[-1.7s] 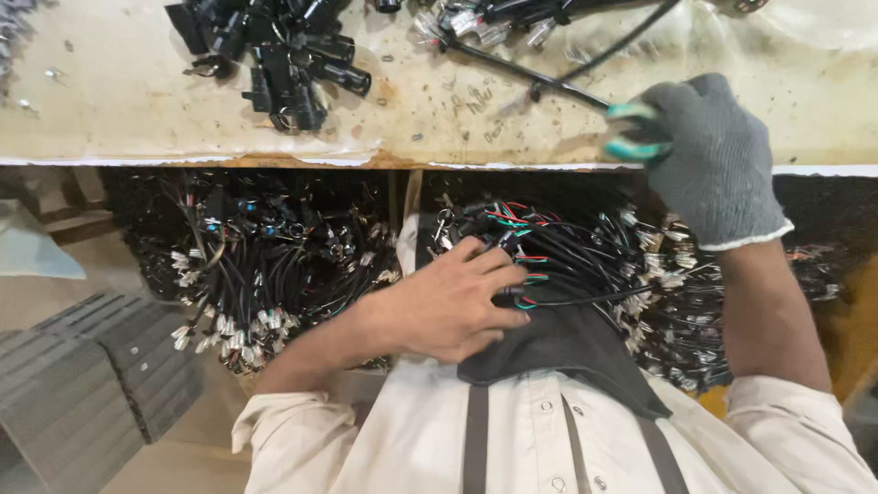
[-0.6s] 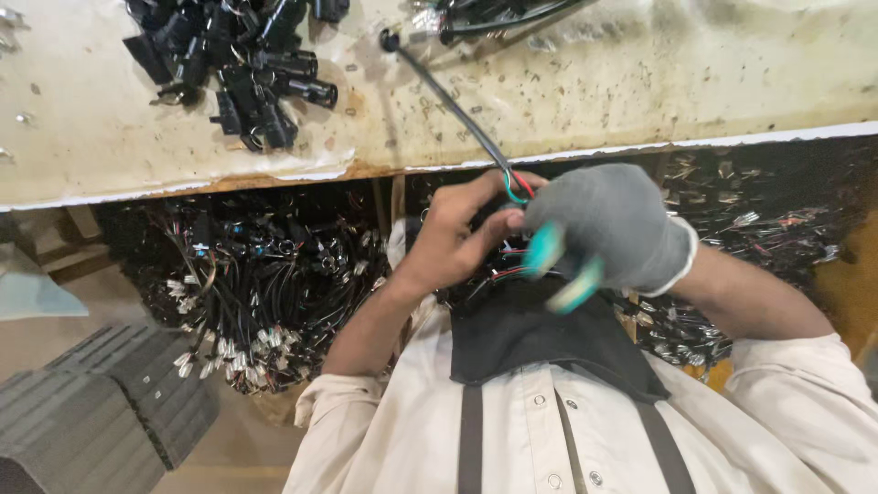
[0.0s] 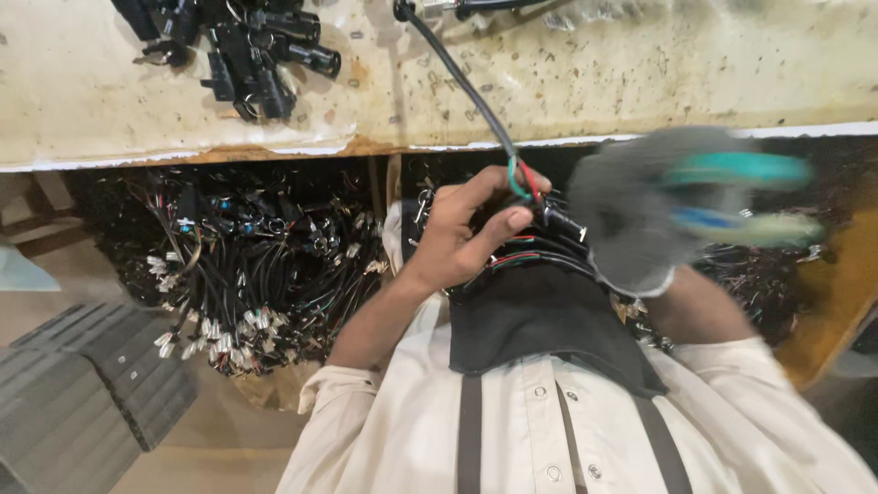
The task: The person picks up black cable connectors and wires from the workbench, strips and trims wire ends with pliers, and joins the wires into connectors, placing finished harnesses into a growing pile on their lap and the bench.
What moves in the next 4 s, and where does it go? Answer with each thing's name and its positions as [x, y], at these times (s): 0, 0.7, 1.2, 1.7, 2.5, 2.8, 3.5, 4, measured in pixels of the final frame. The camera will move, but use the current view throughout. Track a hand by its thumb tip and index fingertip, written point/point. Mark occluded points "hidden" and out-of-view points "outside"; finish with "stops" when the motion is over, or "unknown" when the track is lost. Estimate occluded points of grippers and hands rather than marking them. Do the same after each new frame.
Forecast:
teal-handled pliers: [713, 196] [839, 69] [647, 0] [585, 125] [619, 79] [605, 200] [733, 125] [654, 228]
black sleeved cable: [469, 89] [611, 247] hidden hidden hidden hidden hidden hidden
black sleeved cable: hidden hidden [539, 11] [504, 65] [513, 48] [478, 92] [623, 295] hidden
black barrel connector: [505, 210] [487, 213] hidden hidden hidden hidden hidden hidden
black barrel connector: hidden hidden outside outside [518, 200] [520, 199] [494, 234] hidden
left hand: [528, 212]/[535, 189] [522, 264]/[537, 211] [476, 185]/[472, 131] outside [530, 210]/[548, 175] [540, 206]/[543, 177] [504, 271]/[534, 220] [523, 242]/[541, 189]
right hand: [573, 187]/[577, 179] [708, 77]/[732, 58] outside [617, 82]/[612, 74] [603, 91]/[620, 63] [564, 213]/[564, 202] [638, 137]/[652, 118] [635, 228]/[628, 197]

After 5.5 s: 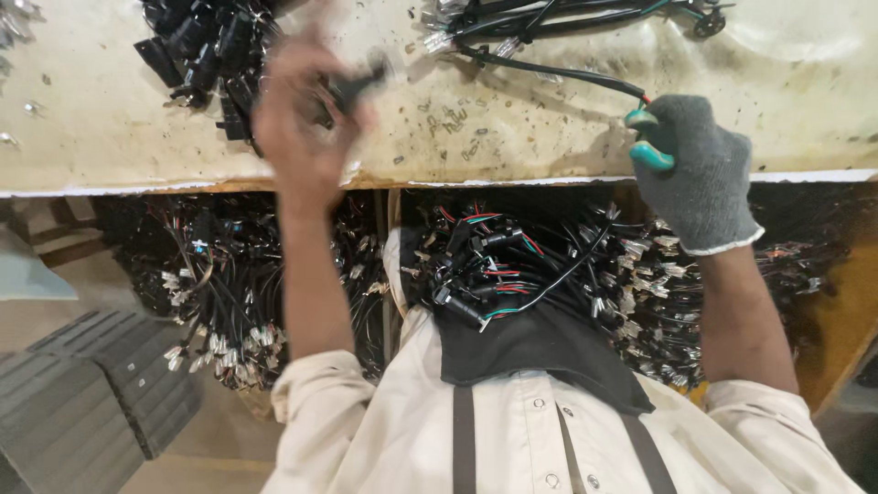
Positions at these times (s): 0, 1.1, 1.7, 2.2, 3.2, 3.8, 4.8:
teal-handled pliers: [649, 139] [769, 271] [667, 70] [574, 128] [595, 191] [613, 151] [711, 171]
black sleeved cable: [556, 71] [444, 172] [579, 289] hidden hidden hidden hidden
black sleeved cable: hidden hidden hidden [503, 89] [509, 111] [533, 91] [490, 177]
black barrel connector: [350, 88] [505, 244] [479, 240] hidden hidden hidden hidden
black barrel connector: hidden hidden hidden [311, 110] [373, 103] [510, 219] [541, 262]
left hand: [372, 95]/[346, 71] [517, 249]/[527, 224] [484, 269]/[510, 218] [325, 102]/[302, 71] [391, 131]/[390, 88] [514, 231]/[528, 203] [552, 284]/[563, 199]
right hand: [633, 133]/[658, 111] [569, 240]/[573, 233] [657, 50]/[662, 34] [608, 114]/[604, 87] [611, 191]/[598, 161] [597, 149]/[623, 129] [596, 203]/[606, 185]

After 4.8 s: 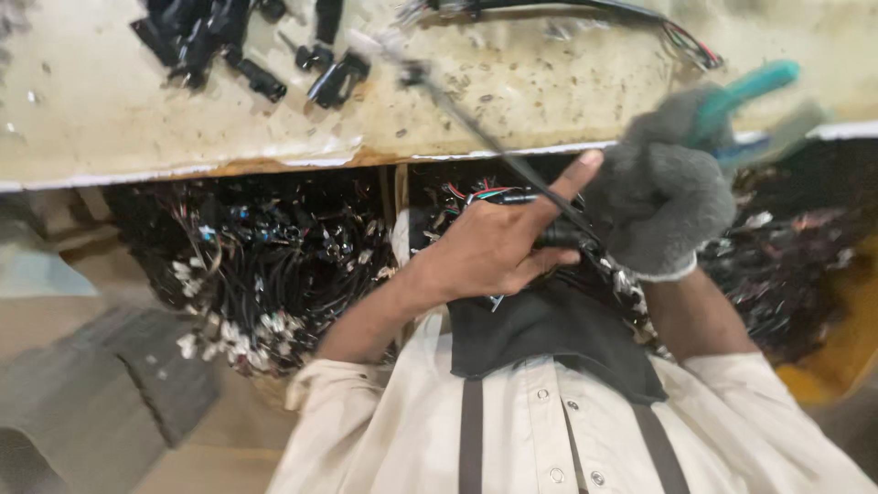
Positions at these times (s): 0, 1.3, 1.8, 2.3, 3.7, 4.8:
teal-handled pliers: [734, 126] [550, 299] [769, 222] [636, 11] [822, 221] [609, 120]
black sleeved cable: [583, 4] [476, 102] [468, 152] [578, 245] hidden hidden
black sleeved cable: hidden hidden hidden outside [486, 105] hidden
black barrel connector: [338, 80] [514, 204] [505, 240] hidden hidden hidden
black barrel connector: [328, 19] [328, 19] [328, 19] [328, 19] [517, 211] hidden
left hand: [564, 259]/[573, 168] [532, 216]/[547, 184] [533, 253]/[530, 217] [472, 240]/[477, 187] [534, 221]/[539, 187] outside
right hand: [608, 169]/[620, 150] [555, 239]/[570, 231] [568, 206]/[573, 204] [675, 23]/outside [576, 205]/[581, 194] [638, 83]/[631, 74]

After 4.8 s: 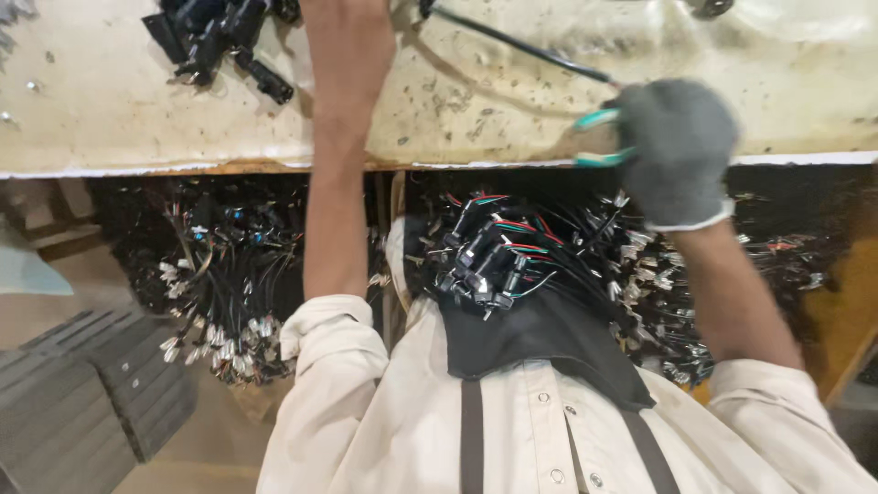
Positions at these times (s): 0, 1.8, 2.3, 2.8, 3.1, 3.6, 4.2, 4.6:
teal-handled pliers: [601, 139] [593, 131] [589, 169] [652, 171] [639, 187] [705, 172] [636, 238] [609, 252]
black sleeved cable: hidden [536, 53] [545, 65] [540, 91] [536, 87] [567, 76] [657, 29] [657, 29]
black barrel connector: hidden hidden [403, 48] [502, 199] [489, 209] [492, 214] [483, 210] [495, 241]
left hand: [387, 8]/outside [419, 14]/outside [376, 47]/outside [531, 209]/[517, 182] [500, 204]/[497, 213] [492, 227]/[503, 220] [478, 210]/[497, 213] [498, 245]/[512, 244]
right hand: [629, 105]/[623, 97] [625, 105]/[610, 89] [589, 162]/[610, 148] [585, 171]/[605, 160] [588, 181]/[598, 173] [640, 162]/[648, 159] [578, 198]/[580, 174] [532, 252]/[539, 244]

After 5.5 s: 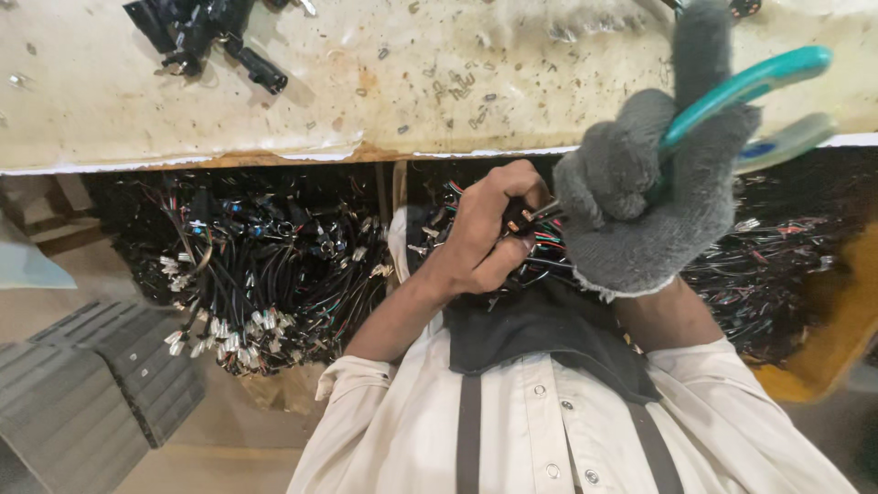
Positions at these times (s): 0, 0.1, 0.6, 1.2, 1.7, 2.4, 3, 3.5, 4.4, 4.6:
teal-handled pliers: [713, 130] [700, 128] [770, 91] [673, 143] [634, 156] [597, 266] [614, 230] [691, 130] [694, 192] [834, 212]
black sleeved cable: [669, 4] [669, 4] [669, 4] [669, 4] [669, 4] [669, 4] [669, 4] [569, 56] [483, 87] [475, 108]
black barrel connector: [517, 218] [527, 217] [531, 217] [502, 221] [508, 211] [510, 228] [505, 220] [508, 192] [517, 204] [526, 216]
left hand: [520, 238]/[532, 188] [528, 234]/[536, 190] [558, 235]/[553, 180] [542, 224]/[519, 170] [538, 221]/[528, 182] [541, 257]/[539, 165] [519, 236]/[524, 193] [518, 206]/[529, 177] [524, 201]/[541, 186] [522, 222]/[539, 198]
right hand: [588, 167]/[588, 140] [599, 157]/[598, 130] [654, 130]/[660, 100] [646, 152]/[607, 158] [640, 167]/[589, 185] [538, 215]/[545, 206] [564, 217]/[566, 202] [628, 162]/[624, 164] [570, 206]/[579, 165] [589, 204]/[595, 168]

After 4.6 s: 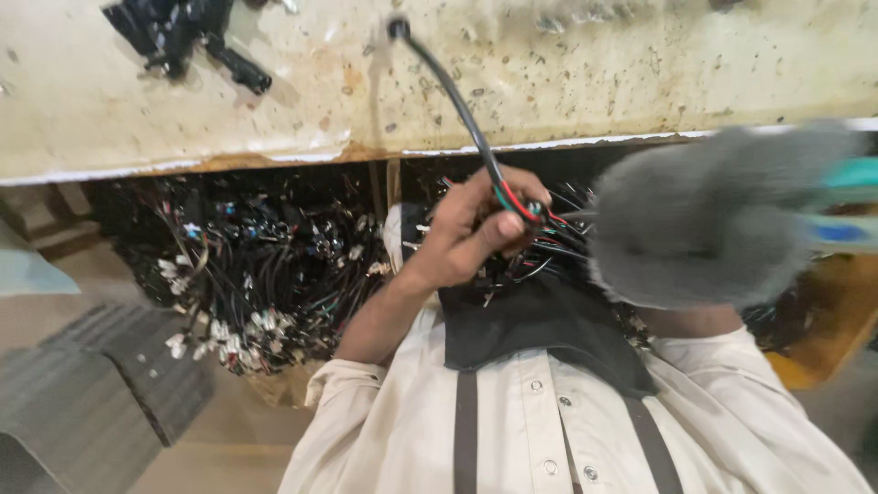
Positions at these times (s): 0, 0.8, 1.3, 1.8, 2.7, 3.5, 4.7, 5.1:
teal-handled pliers: [830, 203] [663, 89] [718, 49] [677, 206] outside [724, 40] [630, 135] [730, 109]
black sleeved cable: hidden outside outside [459, 100] hidden hidden hidden hidden
black sleeved cable: hidden hidden hidden hidden hidden hidden [649, 21] [681, 34]
black barrel connector: hidden hidden [502, 156] [517, 188] hidden hidden hidden hidden
black barrel connector: hidden hidden hidden hidden hidden [380, 80] [466, 164] [526, 182]
bunch of black connectors: hidden hidden hidden hidden outside [329, 6] stops
right hand: [581, 199]/[586, 163] [673, 59]/[689, 52] [649, 47]/[660, 61] [589, 183]/[591, 160] outside [714, 27]/outside [625, 132]/[654, 131] [657, 121]/[675, 110]

